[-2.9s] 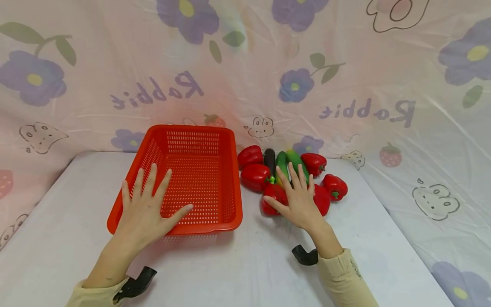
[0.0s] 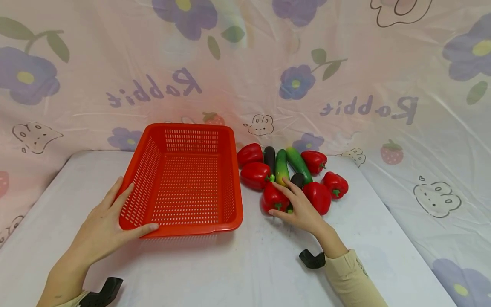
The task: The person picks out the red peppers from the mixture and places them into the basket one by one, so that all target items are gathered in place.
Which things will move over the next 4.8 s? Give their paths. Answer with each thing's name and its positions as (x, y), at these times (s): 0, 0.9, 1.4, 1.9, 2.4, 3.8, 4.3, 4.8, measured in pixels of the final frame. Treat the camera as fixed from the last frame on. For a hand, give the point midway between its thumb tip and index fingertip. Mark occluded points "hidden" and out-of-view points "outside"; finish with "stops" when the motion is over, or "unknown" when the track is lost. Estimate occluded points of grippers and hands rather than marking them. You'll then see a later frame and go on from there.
red bell pepper: (275, 198) (275, 198) (274, 197) (274, 193) (275, 187) (254, 164) (247, 160) (237, 158)
right hand: (274, 199) (272, 199) (270, 204) (270, 200) (271, 194) (251, 173) (243, 168) (232, 167)

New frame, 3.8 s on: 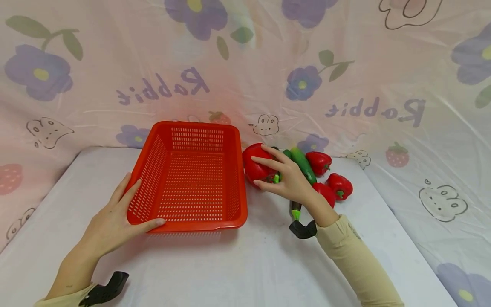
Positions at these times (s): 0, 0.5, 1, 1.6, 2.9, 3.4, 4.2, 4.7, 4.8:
red bell pepper: (259, 164) (253, 159) (244, 157) (234, 148) (220, 132) (211, 132) (191, 145) (187, 153) (186, 155)
right hand: (257, 173) (249, 168) (238, 166) (229, 155) (213, 136) (204, 135) (183, 145) (178, 154) (177, 155)

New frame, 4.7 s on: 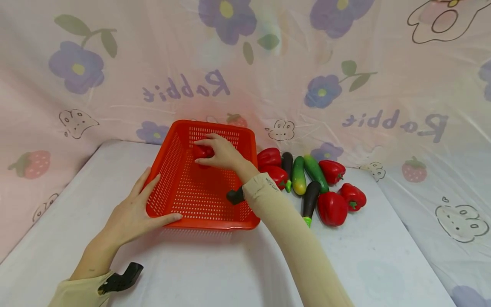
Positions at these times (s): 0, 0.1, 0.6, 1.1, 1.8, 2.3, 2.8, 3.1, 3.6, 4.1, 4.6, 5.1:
red bell pepper: (205, 153) (204, 154) (200, 162) (197, 167) (202, 168) (204, 169) stops
right hand: (197, 153) (196, 154) (193, 161) (189, 168) (195, 166) (198, 162) (199, 159) (202, 157) (210, 159) (219, 162) (227, 163) (240, 162)

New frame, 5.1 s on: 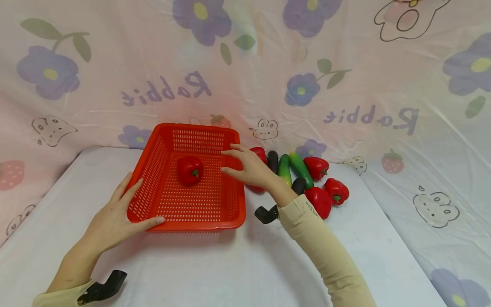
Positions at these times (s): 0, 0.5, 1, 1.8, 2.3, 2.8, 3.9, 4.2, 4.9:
red bell pepper: (257, 182) (257, 182) (257, 182) (257, 182) (257, 176) (257, 176) (257, 170) (257, 166) (257, 155)
right hand: (223, 161) (239, 161) (247, 165) (252, 171) (254, 175) (255, 177) (256, 174) (257, 169) (256, 158)

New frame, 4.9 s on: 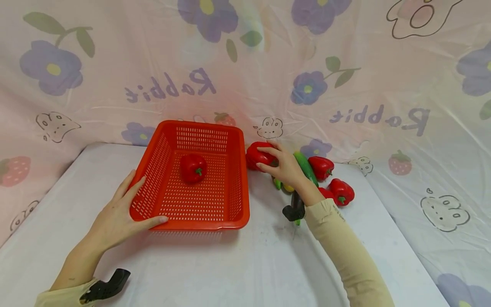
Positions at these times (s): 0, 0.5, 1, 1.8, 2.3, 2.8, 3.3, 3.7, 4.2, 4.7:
red bell pepper: (262, 155) (256, 146) (247, 138) (232, 135) (223, 141) (218, 149) (215, 156) (214, 163) (214, 167) (215, 168)
right hand: (260, 157) (254, 149) (244, 140) (228, 133) (220, 135) (215, 143) (212, 150) (209, 157) (210, 160) (215, 156)

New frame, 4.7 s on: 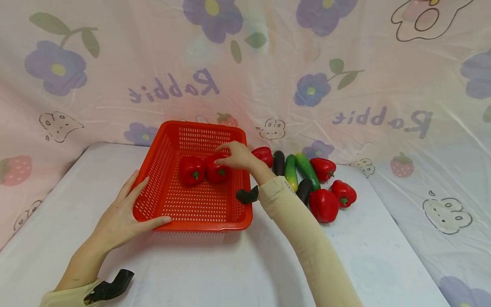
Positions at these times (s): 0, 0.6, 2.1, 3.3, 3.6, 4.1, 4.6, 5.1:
right hand: (217, 157) (229, 151) (256, 152) (255, 159) (254, 159) (254, 159) (255, 164) (257, 167)

